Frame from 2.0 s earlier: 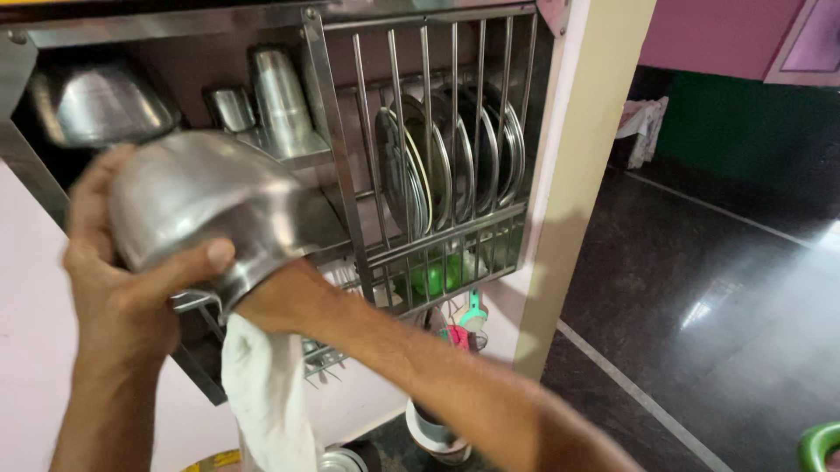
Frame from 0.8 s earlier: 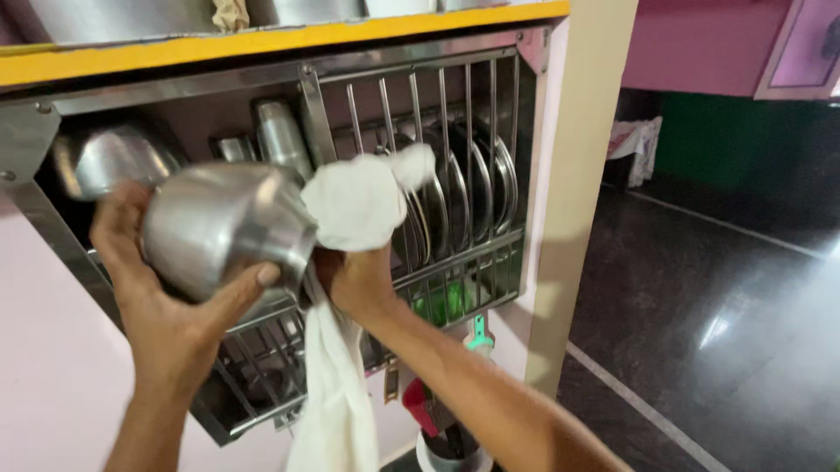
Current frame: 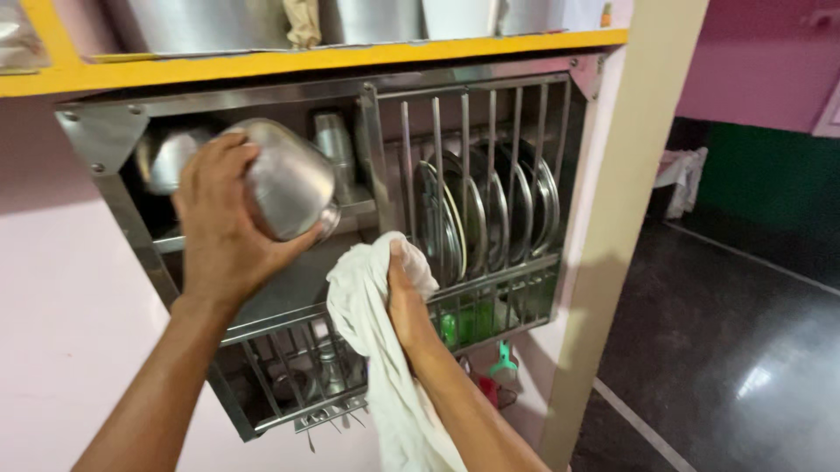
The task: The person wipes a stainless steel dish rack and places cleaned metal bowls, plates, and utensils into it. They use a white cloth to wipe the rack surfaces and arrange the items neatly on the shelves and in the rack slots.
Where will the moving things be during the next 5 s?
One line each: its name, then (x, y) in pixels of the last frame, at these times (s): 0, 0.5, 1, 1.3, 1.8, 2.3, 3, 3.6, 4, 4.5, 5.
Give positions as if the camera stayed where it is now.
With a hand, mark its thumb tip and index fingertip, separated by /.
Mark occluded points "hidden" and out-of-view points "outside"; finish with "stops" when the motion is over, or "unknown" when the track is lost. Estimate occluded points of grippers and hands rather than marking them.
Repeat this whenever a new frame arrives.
large round steel pot: (282, 181) (287, 157) (279, 151) stops
white cloth: (381, 328) (352, 366) (335, 355) (340, 345) (327, 333) (294, 301) (338, 296) (342, 303) (343, 309) (333, 316) (338, 301)
left hand: (318, 232)/(252, 147) (308, 208)/(270, 114) (299, 210)/(239, 115) (301, 208)/(237, 115) (312, 348)/(275, 311) (259, 298)/(266, 268) (272, 251)/(271, 248) (309, 248)/(301, 238) (355, 262)/(334, 239) (346, 261)/(333, 246) (349, 249)/(334, 225)
right hand: (389, 250)/(357, 261) (340, 297)/(327, 321) (334, 285)/(331, 298) (346, 267)/(320, 287) (325, 260)/(312, 253) (315, 297)/(319, 288) (327, 266)/(340, 258) (320, 289)/(335, 280) (356, 196)/(382, 164) (357, 196)/(373, 172) (359, 191)/(365, 176)

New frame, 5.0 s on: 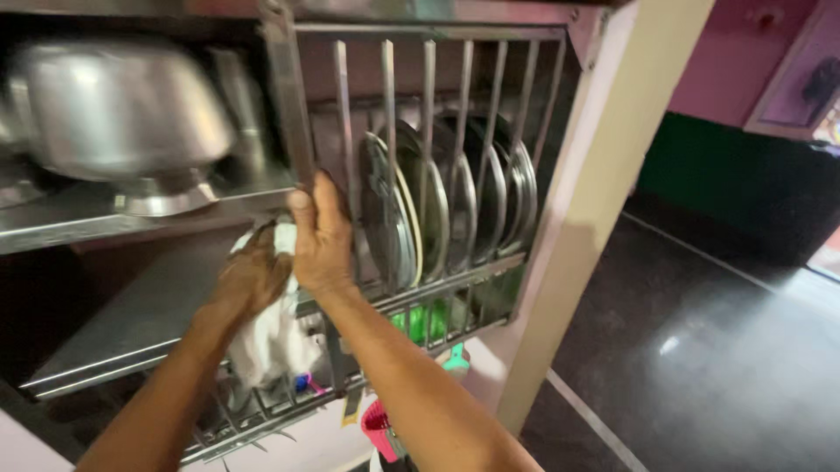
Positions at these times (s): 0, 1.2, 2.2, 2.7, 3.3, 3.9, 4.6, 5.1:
white cloth: (272, 321) (272, 326) (258, 329) (254, 338) (238, 354) (155, 330) (201, 317) (141, 297)
left hand: (288, 256)/(269, 222) (278, 320)/(270, 274) (270, 242)/(269, 223) (268, 277)/(263, 255) (240, 315)/(249, 279) (169, 297)/(151, 273) (246, 256)/(236, 249) (184, 254)/(169, 253)

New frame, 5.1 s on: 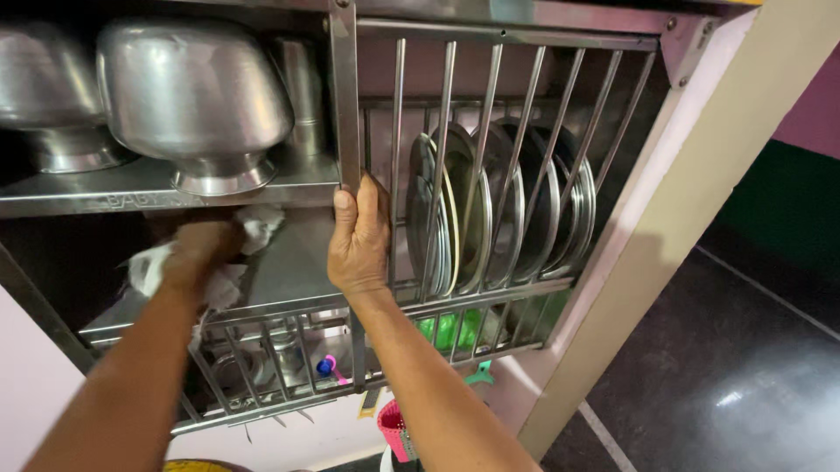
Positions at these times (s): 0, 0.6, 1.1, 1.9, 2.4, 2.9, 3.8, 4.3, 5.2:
white cloth: (203, 265) (163, 259) (235, 230) (195, 261) (176, 233) (207, 228) (268, 282) (236, 255) (209, 313)
left hand: (245, 230)/(232, 227) (312, 216)/(301, 211) (331, 220)/(320, 212) (277, 257)/(264, 256) (175, 246)/(174, 233) (192, 250)/(164, 234) (288, 317)/(273, 276) (207, 271)/(228, 267) (34, 276)/outside
right hand: (344, 196)/(354, 171) (356, 191)/(368, 167) (344, 200)/(362, 176) (333, 204)/(356, 177) (338, 202)/(362, 174) (348, 201)/(368, 171) (340, 199)/(355, 168) (238, 312)/(258, 245) (132, 232)/(157, 227)

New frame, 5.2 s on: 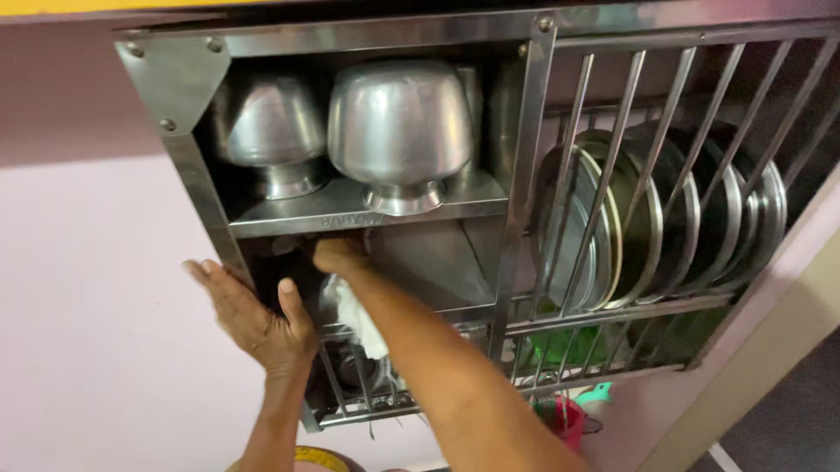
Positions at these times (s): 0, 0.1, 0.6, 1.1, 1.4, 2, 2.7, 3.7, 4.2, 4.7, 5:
white cloth: (354, 312) (362, 320) (357, 313) (344, 338) (329, 327) (326, 369) (323, 361) (310, 338) (332, 348) (360, 291) (350, 316)
left hand: (283, 275)/(208, 257) (287, 277)/(210, 258) (322, 293)/(251, 261) (315, 290)/(244, 257) (307, 294)/(242, 256) (341, 270)/(275, 212) (341, 269)/(274, 213) (334, 270)/(264, 213) (324, 270)/(258, 216) (308, 265)/(252, 220) (294, 263)/(241, 217)
right hand: (303, 240)/(317, 236) (304, 255)/(315, 248) (319, 255)/(317, 241) (309, 255)/(311, 243) (313, 240)/(308, 247) (285, 246)/(279, 237) (286, 255)/(286, 246) (290, 242)/(292, 234) (312, 283)/(310, 275) (320, 270)/(318, 260) (355, 279)/(345, 274)

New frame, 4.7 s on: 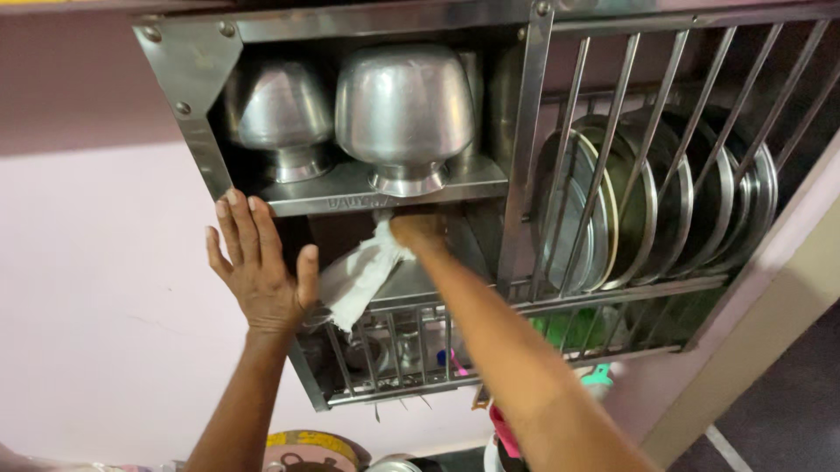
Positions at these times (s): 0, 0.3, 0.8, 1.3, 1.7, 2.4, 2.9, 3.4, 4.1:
white cloth: (361, 273) (352, 296) (370, 298) (430, 295) (414, 299) (474, 277) (479, 270) (476, 275) (486, 231)
left hand: (309, 244)/(254, 201) (296, 242)/(244, 198) (291, 235)/(243, 191) (323, 248)/(284, 202) (381, 282)/(377, 273) (446, 293)/(432, 240) (445, 295)/(431, 246) (442, 293)/(428, 242) (435, 268)/(420, 257)
right hand: (322, 252)/(320, 243) (355, 260)/(346, 256) (373, 298)/(379, 285) (430, 298)/(420, 267) (427, 294)/(424, 274) (483, 260)/(490, 256) (472, 242)/(474, 244) (465, 234)/(464, 239) (488, 269)/(485, 235)

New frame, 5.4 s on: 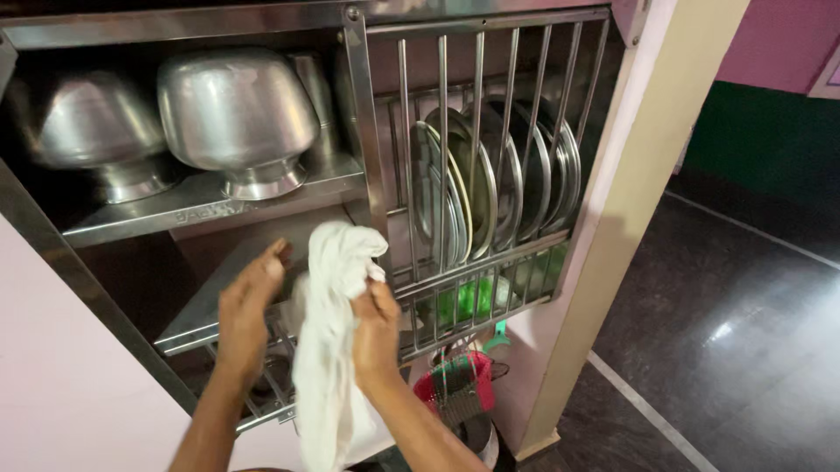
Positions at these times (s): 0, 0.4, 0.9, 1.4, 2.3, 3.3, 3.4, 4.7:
white cloth: (335, 328) (271, 280) (288, 293) (292, 292) (221, 328) (306, 311) (277, 329) (254, 339)
left hand: (282, 273)/(283, 248) (281, 271)/(258, 248) (315, 288)/(311, 258) (344, 287)/(341, 256) (238, 361)/(246, 320) (329, 325)/(327, 290) (275, 343)/(270, 302) (250, 327)/(235, 290)
right hand: (348, 287)/(333, 282) (386, 229)/(388, 216) (379, 239)/(390, 223) (366, 238)/(376, 224) (304, 272)/(325, 224) (356, 277)/(350, 247) (391, 284)/(378, 263) (327, 298)/(331, 270)

